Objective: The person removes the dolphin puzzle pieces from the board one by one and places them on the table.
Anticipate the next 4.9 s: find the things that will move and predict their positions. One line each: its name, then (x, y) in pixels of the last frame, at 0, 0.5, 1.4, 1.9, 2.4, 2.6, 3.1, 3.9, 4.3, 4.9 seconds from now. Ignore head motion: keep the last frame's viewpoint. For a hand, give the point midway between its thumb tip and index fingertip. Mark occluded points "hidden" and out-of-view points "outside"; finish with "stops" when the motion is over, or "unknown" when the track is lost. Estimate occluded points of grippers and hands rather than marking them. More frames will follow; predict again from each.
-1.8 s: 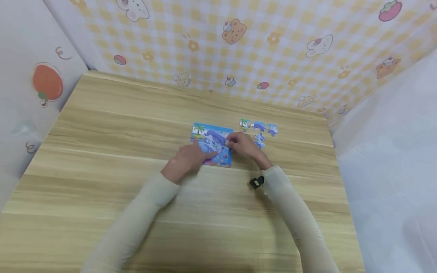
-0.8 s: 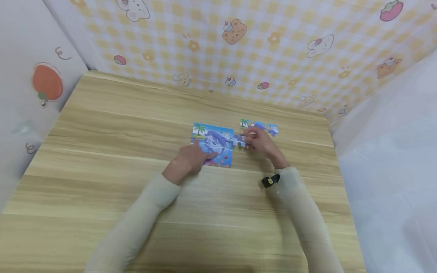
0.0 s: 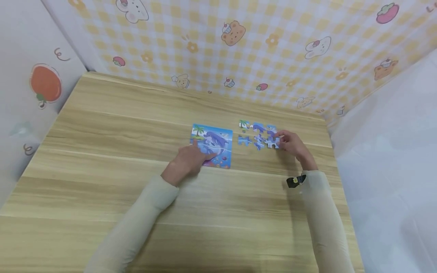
corner puzzle piece with green coral: hidden hidden (194, 154) (194, 154) (193, 154) (193, 153) (205, 143) (238, 155) (243, 158) (244, 157)
left hand: (204, 157) (207, 157) (207, 161) (212, 166) (212, 173) stops
right hand: (275, 141) (273, 141) (256, 135) (206, 142) (194, 145) (194, 145) (204, 134) (238, 150) (243, 153) (242, 153)

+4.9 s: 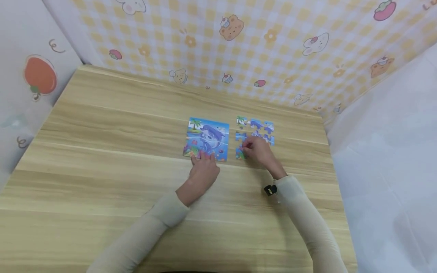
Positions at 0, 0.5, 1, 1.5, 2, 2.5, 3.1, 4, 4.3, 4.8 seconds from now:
blue puzzle piece with pink coral: (206, 152) (206, 152) (206, 152) (206, 152) (205, 153) (207, 150) (240, 146) (256, 153) stops
right hand: (240, 149) (228, 143) (205, 143) (206, 145) (204, 148) (206, 146) (238, 140) (255, 149) (255, 152) (252, 147)

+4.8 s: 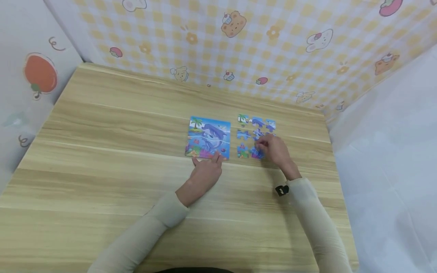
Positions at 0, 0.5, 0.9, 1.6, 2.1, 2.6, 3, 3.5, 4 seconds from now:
blue corner puzzle piece with fish: (223, 152) (224, 151) (224, 149) (223, 148) (252, 145) (274, 153) stops
right hand: (254, 146) (221, 150) (222, 150) (224, 146) (253, 142) (275, 149) (276, 152) stops

